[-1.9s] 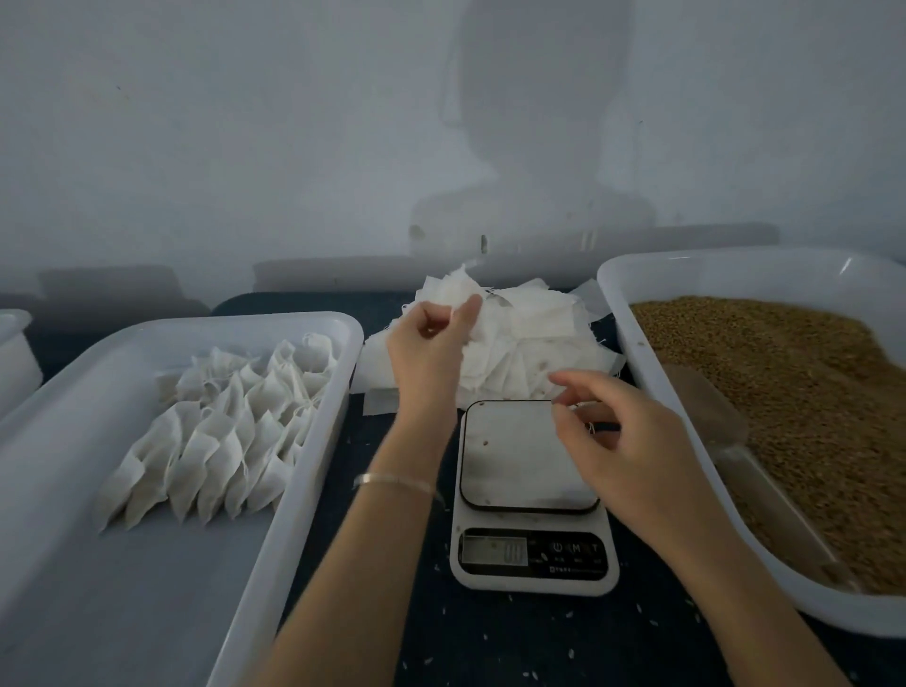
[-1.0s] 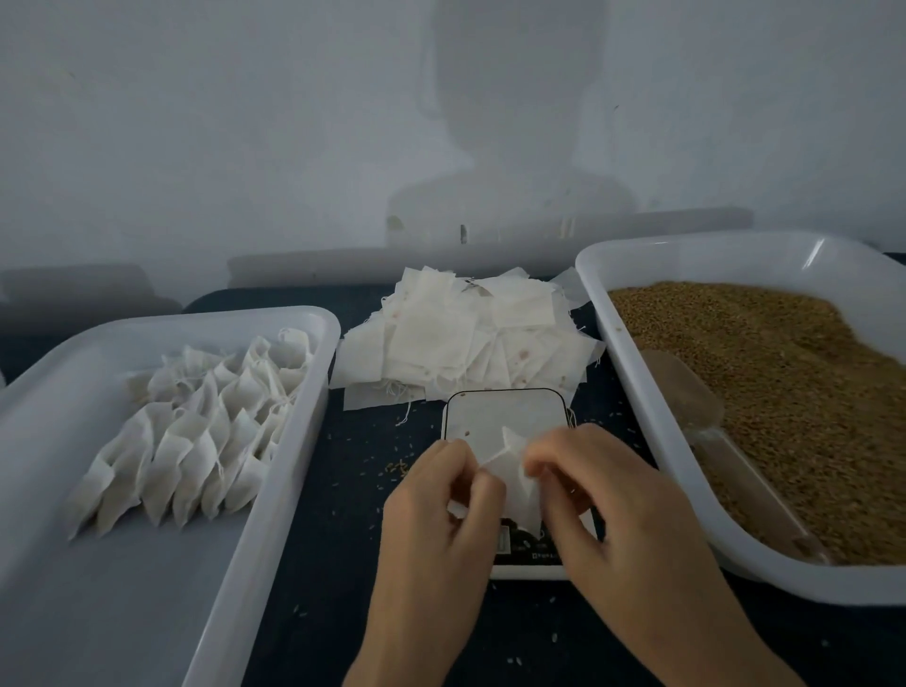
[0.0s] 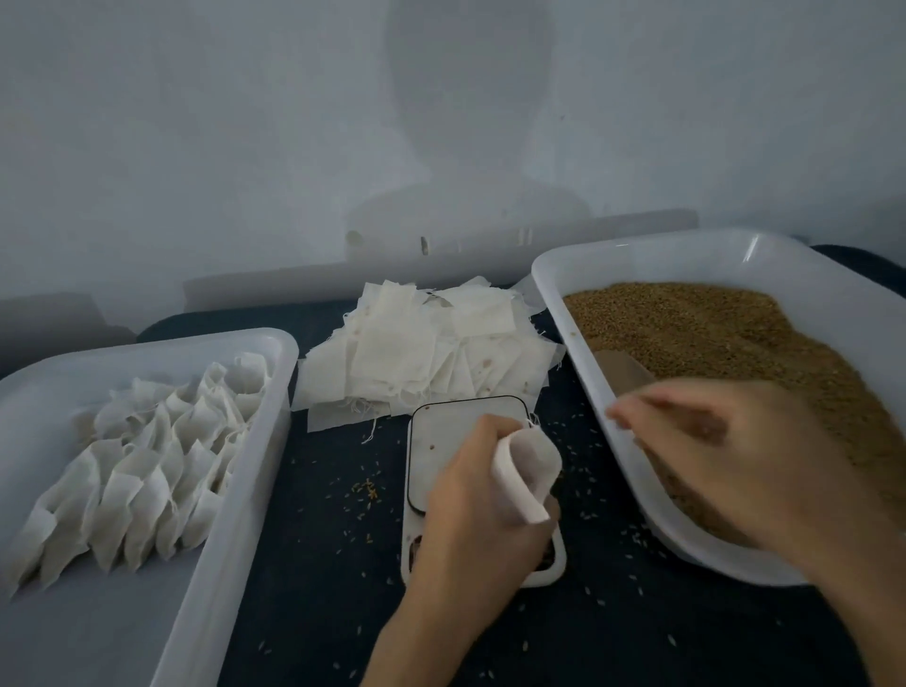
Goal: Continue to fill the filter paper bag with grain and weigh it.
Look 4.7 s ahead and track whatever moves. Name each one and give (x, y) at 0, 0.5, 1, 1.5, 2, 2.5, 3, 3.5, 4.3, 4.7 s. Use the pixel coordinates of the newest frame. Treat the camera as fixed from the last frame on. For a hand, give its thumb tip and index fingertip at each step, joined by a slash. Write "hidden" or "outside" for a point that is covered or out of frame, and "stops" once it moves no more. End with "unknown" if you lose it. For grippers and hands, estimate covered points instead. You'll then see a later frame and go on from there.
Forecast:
white filter paper bag: (524, 477) (623, 499) (622, 497) hidden hidden hidden hidden hidden hidden hidden
clear plastic scoop: (630, 380) (756, 400) (707, 434) hidden hidden hidden hidden hidden hidden hidden
left hand: (552, 490)/(545, 444) (643, 525)/(649, 473) (647, 517)/(647, 468) unknown
right hand: (611, 413)/(591, 407) (776, 412)/(777, 416) (718, 461)/(705, 442) unknown

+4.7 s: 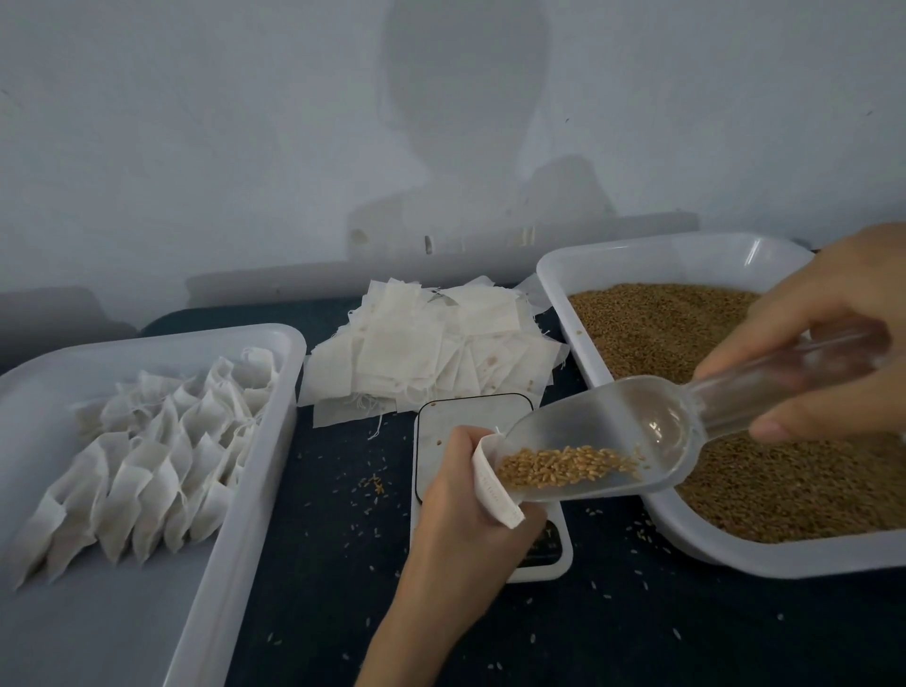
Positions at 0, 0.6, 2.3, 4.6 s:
white filter paper bag: hidden hidden (519, 445) (478, 434)
clear plastic scoop: hidden hidden (677, 394) (657, 392)

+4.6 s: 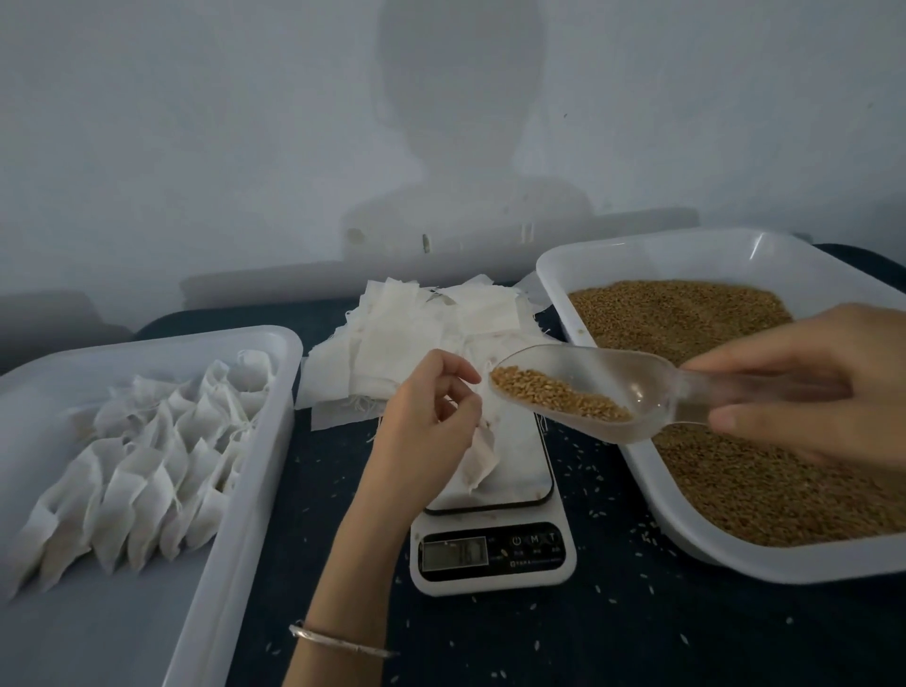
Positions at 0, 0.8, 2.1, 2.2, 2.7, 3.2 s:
white filter paper bag: (478, 436) (489, 447) (513, 428) (535, 422) (525, 453) (525, 453)
clear plastic scoop: (665, 395) (639, 393) (697, 397) (741, 400) (738, 362) (710, 393)
left hand: (474, 395)/(484, 379) (493, 398)/(503, 386) (509, 394)/(515, 379) (524, 399)/(533, 386) (321, 404)/(332, 393) (300, 435)/(314, 436)
right hand: (783, 478)/(677, 381) (668, 405)/(614, 408) (735, 412)/(679, 385) (806, 462)/(743, 410) (735, 387)/(726, 363) (726, 412)/(718, 382)

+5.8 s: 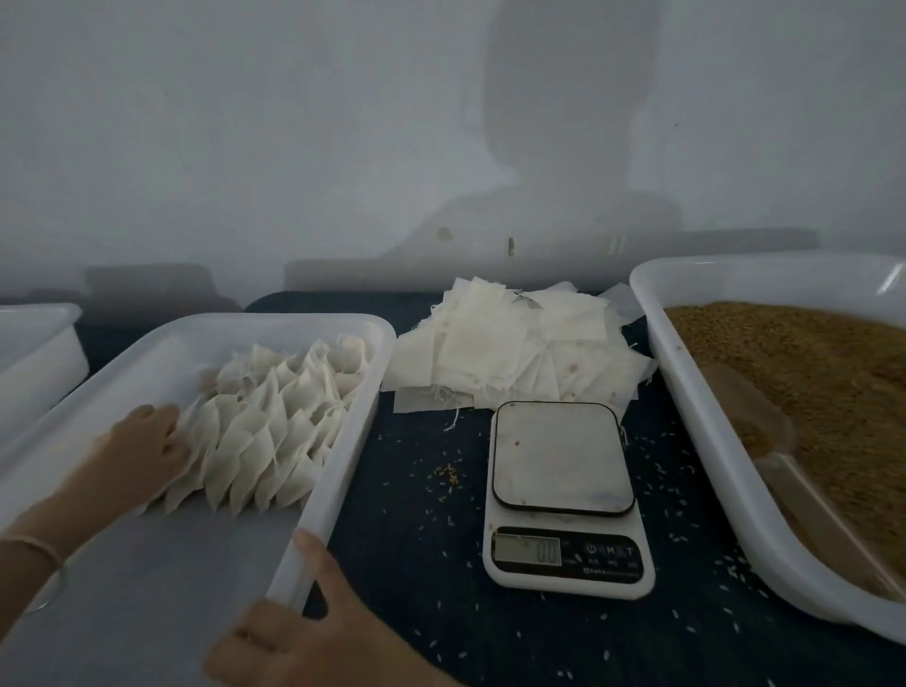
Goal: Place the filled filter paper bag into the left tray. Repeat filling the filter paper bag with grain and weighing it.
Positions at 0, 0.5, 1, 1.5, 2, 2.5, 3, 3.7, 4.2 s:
white filter paper bag: (170, 456) (183, 454) (211, 450) stops
white filter paper bag: hidden hidden (479, 339) (488, 252) (586, 492) (609, 496) (594, 541) (666, 539) (769, 548)
clear plastic scoop: (772, 460) (772, 460) (772, 460) (772, 460) (772, 460) (772, 460) (772, 460) (784, 459) outside
left hand: (166, 448)/(156, 450) (317, 341)/(318, 335) (466, 358)/(469, 358) (459, 260)/(470, 288) (591, 482)/(587, 504) (593, 522)/(583, 529) (599, 555)/(573, 528) (679, 561)/(697, 517) (774, 568)/(803, 515)

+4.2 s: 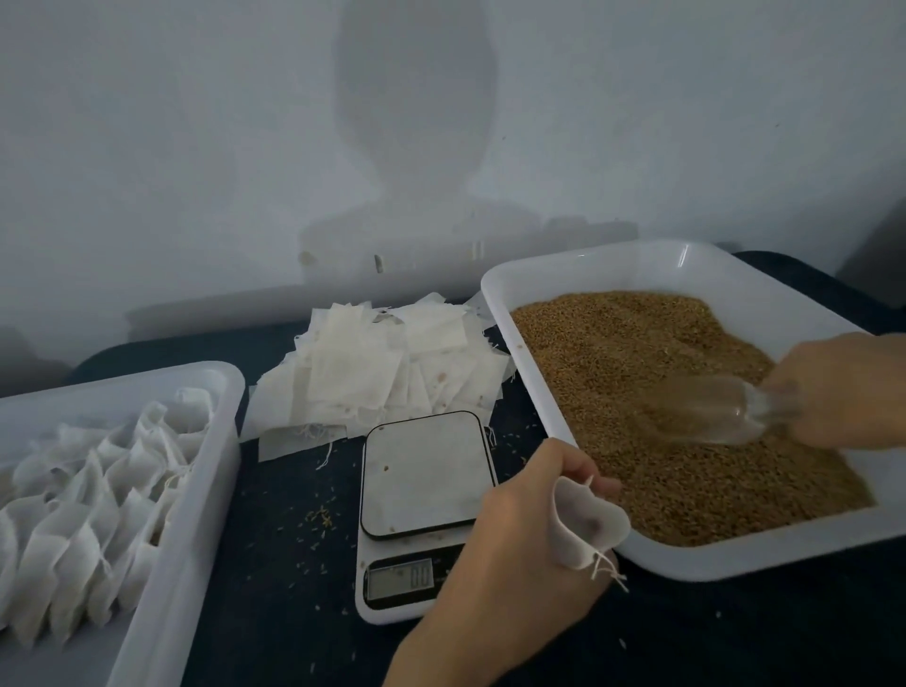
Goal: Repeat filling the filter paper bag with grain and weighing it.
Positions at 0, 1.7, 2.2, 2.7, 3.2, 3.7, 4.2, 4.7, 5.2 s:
white filter paper bag: (586, 524) (451, 482) (439, 484) (436, 485) (432, 483) (432, 483) (434, 485) (437, 486) (422, 480)
clear plastic scoop: (746, 408) (563, 425) (535, 417) (538, 416) (531, 414) (531, 409) (538, 410) (530, 405) (555, 424)
left hand: (597, 539)/(602, 489) (473, 502)/(457, 443) (461, 500)/(447, 442) (457, 502)/(448, 451) (457, 498)/(445, 445) (458, 501)/(444, 443) (461, 498)/(448, 443) (463, 494)/(449, 445) (447, 477)/(434, 426)
right hand: (765, 421)/(758, 430) (658, 466)/(559, 426) (608, 424)/(516, 388) (609, 428)/(523, 399) (608, 427)/(514, 392) (595, 440)/(533, 396) (596, 429)/(532, 393) (589, 411)/(526, 392) (600, 418)/(551, 400)

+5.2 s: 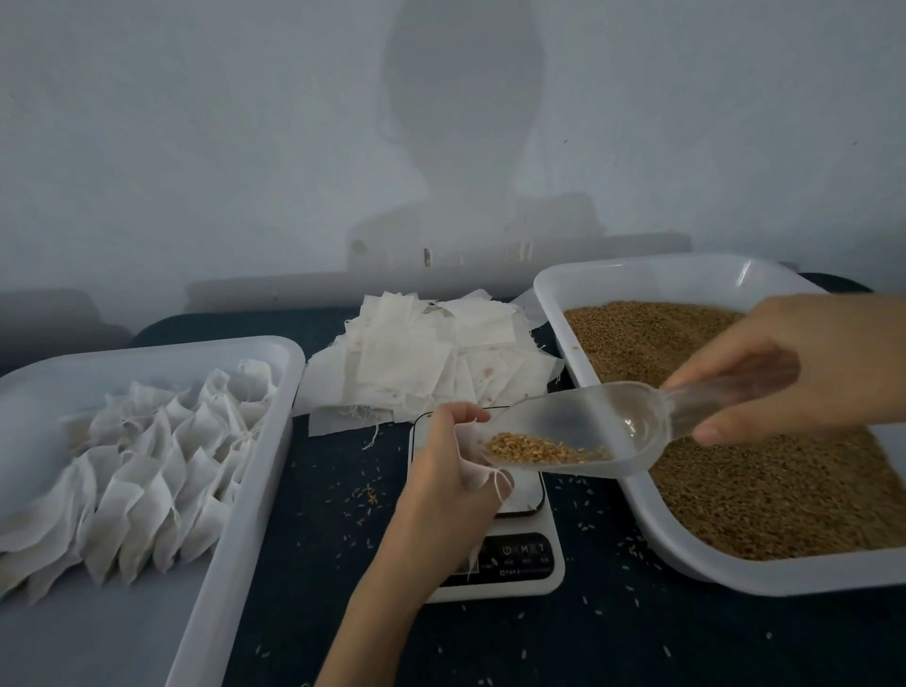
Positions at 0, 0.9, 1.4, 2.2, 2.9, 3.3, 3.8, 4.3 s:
white filter paper bag: (478, 467) (513, 450) (513, 450) (513, 450) (513, 450) (536, 455) (493, 442) (472, 439)
clear plastic scoop: (657, 418) (681, 389) (679, 396) (680, 399) (679, 399) (683, 395) (668, 376) (630, 363)
left hand: (502, 468)/(496, 416) (381, 395)/(379, 376) (327, 429)/(345, 423) (425, 395)/(415, 381) (348, 512)/(369, 470) (554, 392)/(582, 394) (494, 395)/(491, 407) (465, 382)/(465, 381)
right hand: (699, 418)/(633, 398) (669, 413)/(674, 380) (675, 415)/(678, 384) (680, 414)/(683, 385) (678, 415)/(686, 385) (669, 420)/(674, 383) (685, 410)/(666, 364) (685, 359)/(610, 334)

